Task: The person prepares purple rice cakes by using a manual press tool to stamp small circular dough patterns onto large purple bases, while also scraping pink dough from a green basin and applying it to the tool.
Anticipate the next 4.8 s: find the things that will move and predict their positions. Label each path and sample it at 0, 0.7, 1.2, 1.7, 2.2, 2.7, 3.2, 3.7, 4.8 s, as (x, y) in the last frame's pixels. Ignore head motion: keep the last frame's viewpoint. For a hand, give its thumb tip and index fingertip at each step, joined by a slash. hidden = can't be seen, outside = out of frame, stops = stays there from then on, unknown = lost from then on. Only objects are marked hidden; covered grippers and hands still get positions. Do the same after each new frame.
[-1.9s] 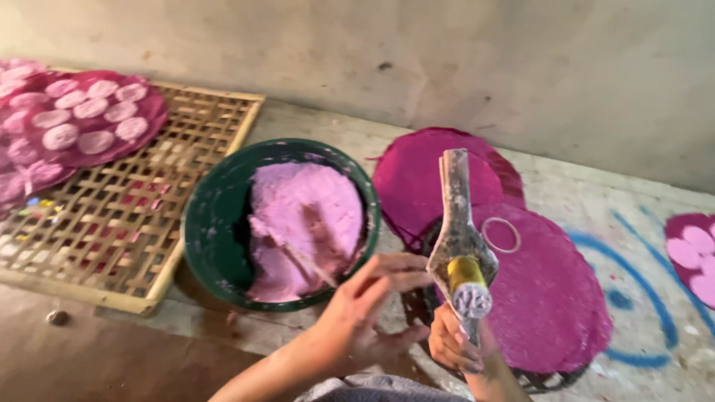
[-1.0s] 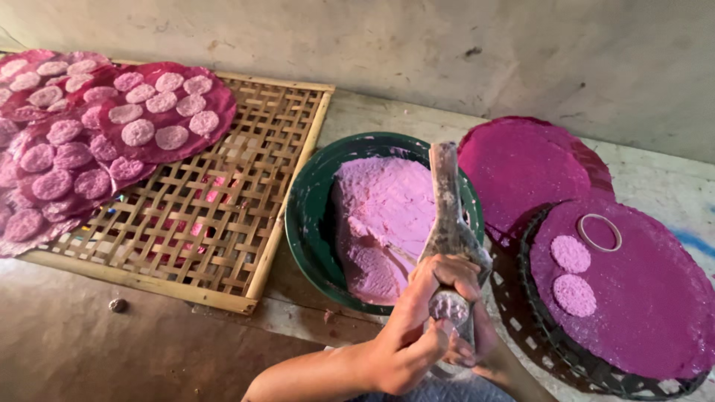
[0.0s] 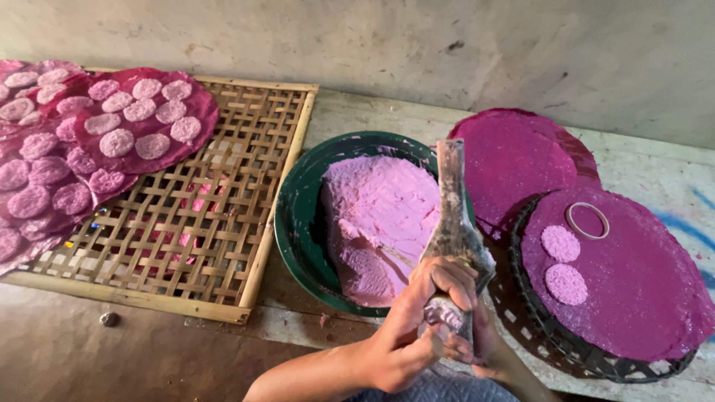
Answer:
wooden press mold with brass barrel: (449, 285) (450, 284) (457, 267) (393, 322) (363, 315) (374, 268) (369, 283) (361, 285) (355, 282)
wooden press plunger: (465, 243) (466, 243) (485, 260) (442, 351) (450, 339) (450, 277) (439, 261) (432, 258) (418, 257)
left hand: (440, 334)/(462, 306) (445, 329)/(460, 298) (423, 315)/(430, 268) (414, 358)/(424, 335) (369, 323)/(384, 291) (363, 305)/(387, 287) (369, 323)/(394, 303) (366, 324)/(394, 300) (368, 323)/(390, 294)
right hand: (469, 299)/(448, 288) (477, 288)/(444, 279) (501, 284)/(454, 308) (460, 373)/(451, 305) (500, 347)/(461, 325) (485, 240)/(491, 242) (484, 222)/(482, 225) (492, 284)/(488, 261) (459, 279)/(436, 289)

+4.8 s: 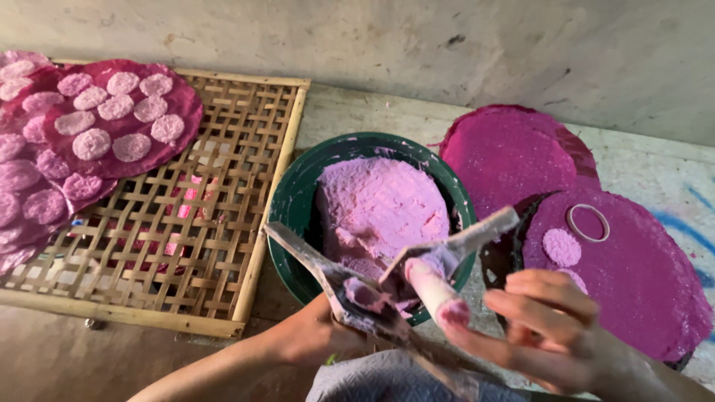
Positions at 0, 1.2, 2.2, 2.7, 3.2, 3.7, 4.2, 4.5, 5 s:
wooden press mold with brass barrel: (357, 301) (353, 315) (300, 248) (330, 256) (291, 236) (315, 220) (330, 246) (314, 247) (318, 249)
wooden press plunger: (425, 274) (392, 244) (305, 196) (364, 197) (305, 184) (310, 143) (367, 191) (343, 209) (350, 206)
flat dough spatula: hidden hidden (392, 284) (409, 256) (375, 224) (379, 217) (372, 236) (366, 254) (371, 253)
left hand: (373, 347)/(396, 313) (353, 265)/(342, 241) (327, 233)/(294, 212) (356, 256)/(343, 220) (328, 236)/(304, 202) (328, 217)/(314, 195) (344, 241)/(336, 205) (331, 257)/(328, 234) (345, 254)/(330, 217)
right hand: (474, 307)/(451, 321) (470, 298)/(472, 301) (430, 294)/(407, 286) (446, 262)/(421, 247) (447, 251)/(412, 221) (401, 253)/(390, 227) (401, 249)/(397, 246) (424, 267)/(408, 251) (422, 271)/(407, 256)

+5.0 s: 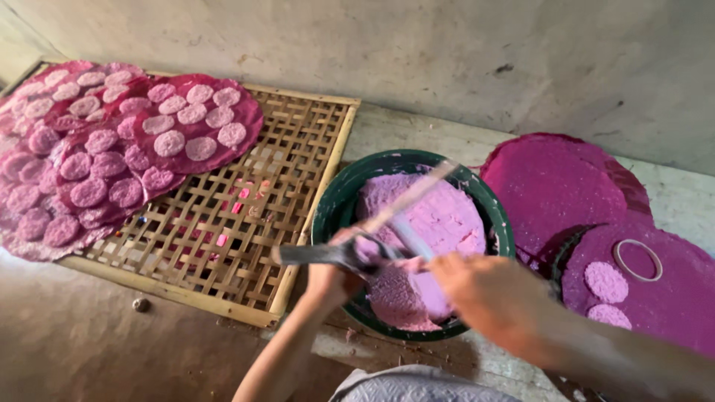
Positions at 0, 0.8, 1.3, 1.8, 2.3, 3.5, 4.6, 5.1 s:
wooden press mold with brass barrel: (357, 254) (327, 211) (525, 314) (707, 379) outside outside (665, 275) (612, 263)
wooden press plunger: (391, 217) (338, 163) (658, 299) outside outside outside outside (640, 249)
flat dough spatula: (408, 261) (410, 280) stops
purple mat on black basket tray: (642, 301) (642, 301) (642, 301) (642, 301) (642, 301) (653, 299) (657, 289) (657, 289)
left hand: (383, 261)/(371, 225) (343, 210)/(334, 205) (549, 349)/(560, 305) outside outside (569, 293)/(569, 254) (609, 206)/(625, 187) (532, 195)/(546, 191)
right hand: (457, 283)/(442, 268) (442, 305)/(427, 278) outside/(644, 230) outside outside outside outside/(714, 301) (689, 266)/(662, 308)

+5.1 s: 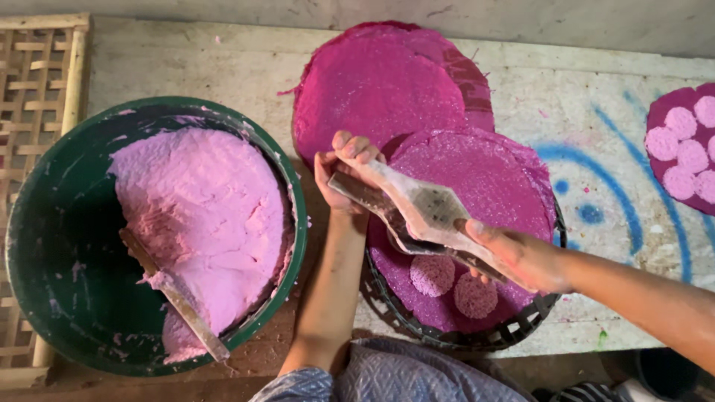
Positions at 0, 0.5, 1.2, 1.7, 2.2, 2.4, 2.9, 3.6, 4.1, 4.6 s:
wooden press mold with brass barrel: (408, 229) (418, 208) (417, 213) (439, 203) (531, 203) (529, 201) (448, 194) (437, 173) (427, 184) (435, 171)
wooden press plunger: (433, 208) (450, 196) (449, 200) (493, 208) (583, 219) (581, 216) (475, 173) (457, 157) (450, 168) (453, 153)
small shaping ring: (407, 234) (407, 234) (407, 234) (407, 234) (426, 199) (427, 184) stops
left hand: (321, 158)/(338, 150) (343, 130)/(364, 131) (347, 131)/(370, 130) (394, 178)/(400, 154) (419, 233)/(419, 168) (430, 210)/(430, 147) (367, 109)/(392, 116) (363, 106)/(376, 116) (359, 113)/(373, 122) (363, 100)/(378, 110)
right hand: (473, 224)/(461, 260) (484, 216)/(488, 247) (486, 219)/(489, 258) (527, 244)/(481, 249) (615, 263)/(540, 228) (611, 261)/(541, 232) (507, 184)/(500, 226) (485, 169)/(491, 188) (479, 176)/(485, 207) (478, 167)/(486, 191)

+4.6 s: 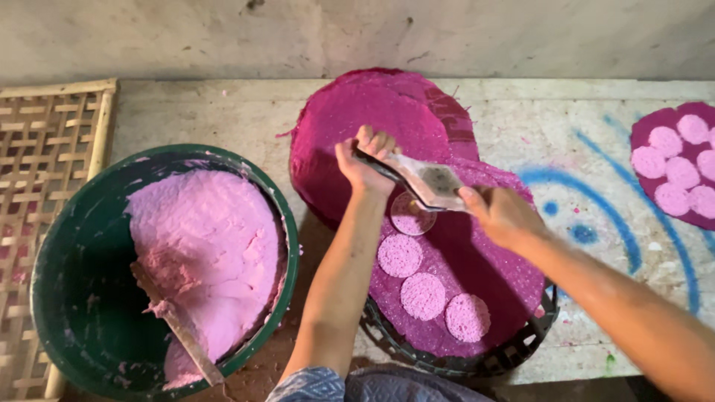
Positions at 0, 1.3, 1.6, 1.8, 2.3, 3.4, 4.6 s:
wooden press mold with brass barrel: (422, 199) (599, 266) outside outside (164, 390) (26, 321) (45, 319)
wooden press plunger: (438, 181) (637, 265) outside outside outside (24, 244) (49, 244)
flat dough spatula: (177, 324) (177, 324) (177, 324) (177, 324) (177, 324) (190, 289) (159, 320)
left hand: (349, 137)/(364, 145) (546, 268)/(568, 181) outside/(540, 400) outside outside (56, 294)/(16, 270) (97, 316)/(43, 282)
right hand: (464, 193)/(476, 215) (620, 326)/(570, 312) outside/(571, 389) outside (416, 379)/(404, 365) (208, 288)/(222, 283) (234, 316)/(234, 301)

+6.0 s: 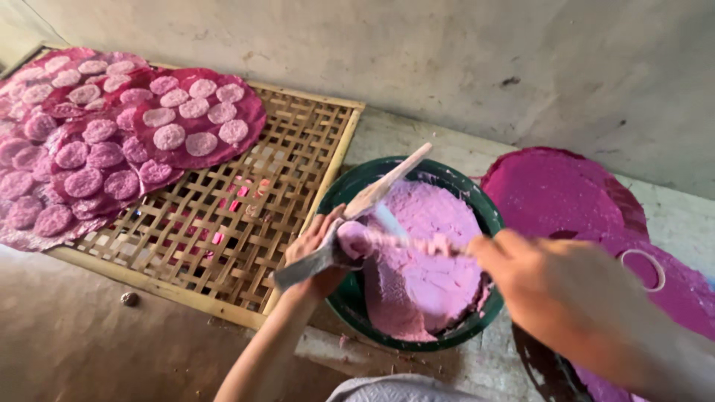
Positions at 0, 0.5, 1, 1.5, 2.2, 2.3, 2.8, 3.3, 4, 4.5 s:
wooden press mold with brass barrel: (344, 243) (376, 253) (343, 228) (349, 210) (523, 328) (552, 350) (658, 363) (708, 348) outside outside
wooden press plunger: (371, 201) (413, 210) (361, 167) (349, 162) outside outside (687, 386) outside outside outside
flat dough spatula: (419, 245) (398, 255) (389, 259) (393, 262) (396, 303) stops
small shaping ring: (640, 270) (640, 270) (640, 270) (640, 270) (640, 270) (640, 270) (640, 270) (640, 270) (640, 270) (582, 335)
purple mat on black basket tray: (642, 318) (642, 318) (642, 318) (642, 318) (642, 318) (642, 318) (642, 318) (648, 336) (633, 335) (665, 330)
left hand: (376, 258)/(365, 225) (400, 253)/(393, 219) (355, 215)/(336, 182) (353, 207)/(329, 179) (535, 362)/(536, 335) (581, 346)/(589, 347) outside/(688, 367) (553, 270)/(543, 256) (543, 323)/(511, 293) (607, 361)/(609, 355)
right hand: (491, 277)/(464, 256) (428, 270)/(417, 254) (410, 282)/(401, 253) (430, 295)/(424, 277) outside outside outside/(671, 391) outside/(702, 391) outside outside

